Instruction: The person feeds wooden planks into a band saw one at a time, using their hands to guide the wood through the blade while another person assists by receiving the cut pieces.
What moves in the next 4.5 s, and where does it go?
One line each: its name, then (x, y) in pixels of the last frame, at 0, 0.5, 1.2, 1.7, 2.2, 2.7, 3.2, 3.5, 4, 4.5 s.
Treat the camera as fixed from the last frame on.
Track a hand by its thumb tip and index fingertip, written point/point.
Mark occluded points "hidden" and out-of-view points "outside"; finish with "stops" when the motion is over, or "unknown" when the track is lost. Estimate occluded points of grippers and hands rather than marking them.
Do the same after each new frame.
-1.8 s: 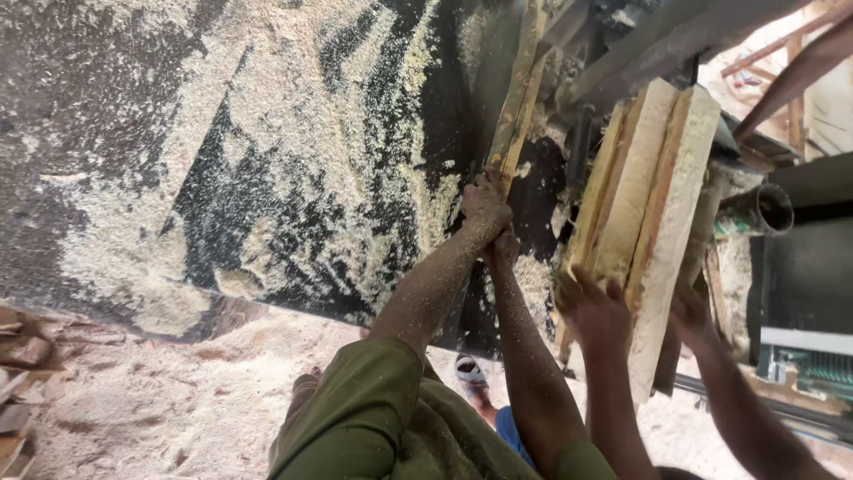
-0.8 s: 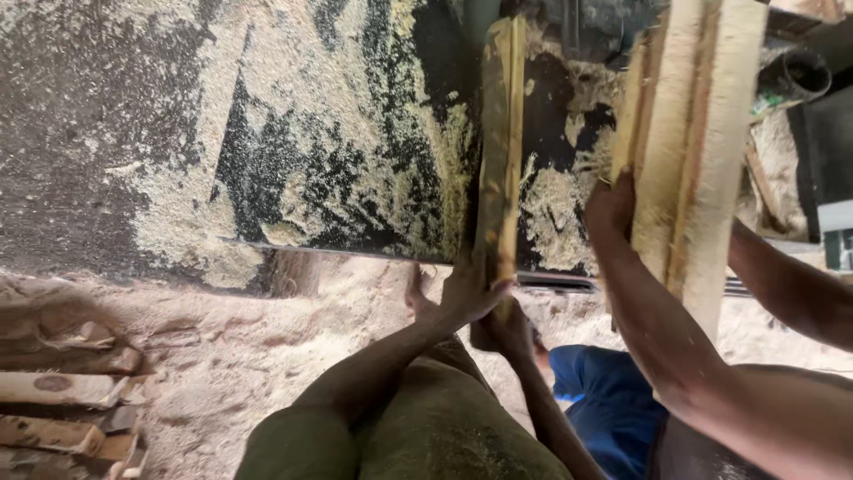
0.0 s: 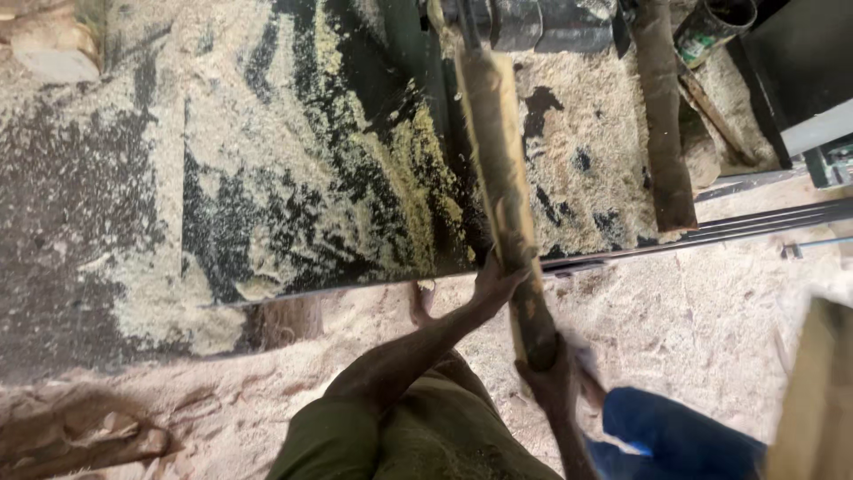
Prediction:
bark-covered wood slab: (507, 207) (549, 123) (666, 99) (642, 132) stops
yellow plank with orange knot: (521, 187) (544, 181) (564, 150) (563, 119) (571, 142) stops
pale cream plank: hidden hidden (449, 74) (449, 74) (449, 74) (442, 88) (442, 100) (432, 100) (442, 156) (477, 225)
pale tapered wood slab: hidden hidden hidden (429, 68) (429, 68) (425, 80) (427, 101) (417, 103) (427, 155) (407, 236)
left hand: (529, 265)/(510, 245) (449, 309)/(441, 284) (366, 399)/(353, 400) (356, 407)/(340, 404) (411, 265)/(399, 250) (476, 131)/(435, 110) (471, 173)/(439, 145) (470, 192)/(435, 163) (479, 266)/(443, 236) (422, 339)/(420, 320)
right hand: (516, 360)/(554, 327) (563, 270)/(596, 243) (653, 200)/(693, 193) (576, 237)/(604, 213) (475, 192)/(496, 156) (447, 156)/(456, 149) (449, 199)/(467, 189) (452, 213)/(463, 202) (467, 300)/(481, 272) (504, 360)/(538, 318)

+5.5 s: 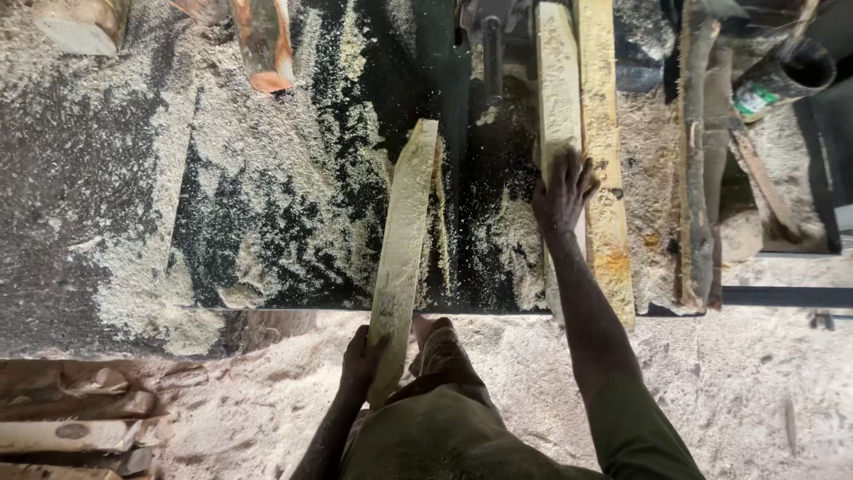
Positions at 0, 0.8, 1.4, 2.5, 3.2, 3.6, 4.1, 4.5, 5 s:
pale cream plank: (561, 147) (556, 167) stops
pale tapered wood slab: (403, 253) (486, 222) (699, 106) (648, 166) stops
tan yellow plank: hidden hidden hidden (444, 91) (443, 94) (429, 127) (457, 264) (540, 195) (566, 164)
yellow slab with bark back: hidden hidden hidden (408, 51) (410, 77) (392, 131) (368, 262) (377, 286) (485, 215)
left hand: (385, 337)/(382, 335) (437, 318)/(435, 306) (394, 401)/(383, 385) (488, 125)/(447, 112) (489, 159)/(452, 131) (480, 212)/(443, 182) (427, 318)/(408, 298) (380, 320)/(382, 318) (453, 292)/(454, 280)
right hand: (543, 176)/(562, 150) (480, 268)/(498, 247) (686, 180)/(723, 149) (488, 151)/(502, 139) (497, 158)/(485, 159) (466, 233)/(481, 214) (483, 364)/(514, 327) (529, 277)/(576, 255) (528, 265)/(577, 244)

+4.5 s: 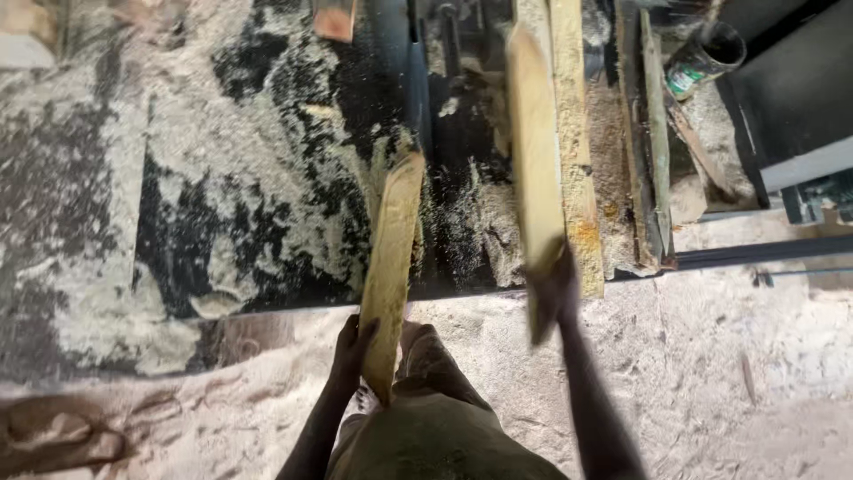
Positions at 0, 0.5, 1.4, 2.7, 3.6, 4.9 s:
tan yellow plank: (537, 173) (522, 157) stops
yellow slab with bark back: (392, 273) (497, 191) (533, 134) stops
white plank with pink mark: hidden hidden (421, 90) (372, 178) (545, 133) (541, 162)
crooked bark-edged timber: hidden hidden (438, 129) (396, 148) (243, 81) (277, 133)
pinkish plank with dark red end: hidden hidden hidden hidden (389, 31) (423, 175)
curved orange-edged timber: hidden hidden hidden hidden (366, 38) (420, 181)
left hand: (375, 319)/(375, 317) (447, 283)/(446, 271) (456, 178)/(415, 146) (442, 306)/(401, 273) (291, 146)/(225, 126) (452, 285)/(422, 260)
right hand: (519, 261)/(561, 236) (517, 250)/(561, 226) (437, 208)/(453, 182) (437, 331)/(455, 289) (543, 250)/(584, 222) (431, 242)/(473, 209)

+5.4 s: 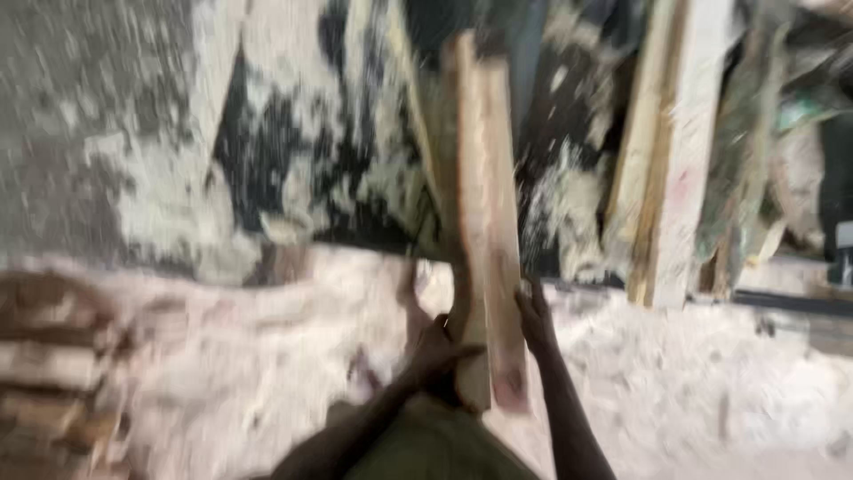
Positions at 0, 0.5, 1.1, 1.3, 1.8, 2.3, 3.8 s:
crooked bark-edged timber: (356, 55) (356, 55) (498, 120) (502, 96) (483, 86) (472, 72) (495, 178)
pinkish plank with dark red end: (501, 233) (682, 120) (702, 150) stops
curved orange-edged timber: (467, 220) outside (318, 28) (318, 28) (318, 28) hidden (425, 130)
white plank with bark patch: hidden hidden (520, 108) (519, 89) (504, 103) (490, 136) (675, 242)
left hand: (447, 282)/(417, 254) (391, 103)/(350, 63) (503, 161)/(473, 126) (528, 127)/(483, 87) (489, 201)/(471, 181) (471, 279)/(467, 285) (427, 183)/(410, 172)
right hand: (511, 296)/(536, 277) (643, 217)/(661, 219) (504, 172)/(523, 155) (505, 153)/(510, 152) (485, 190)/(501, 192) (475, 240)/(489, 231) (503, 271)/(511, 249)

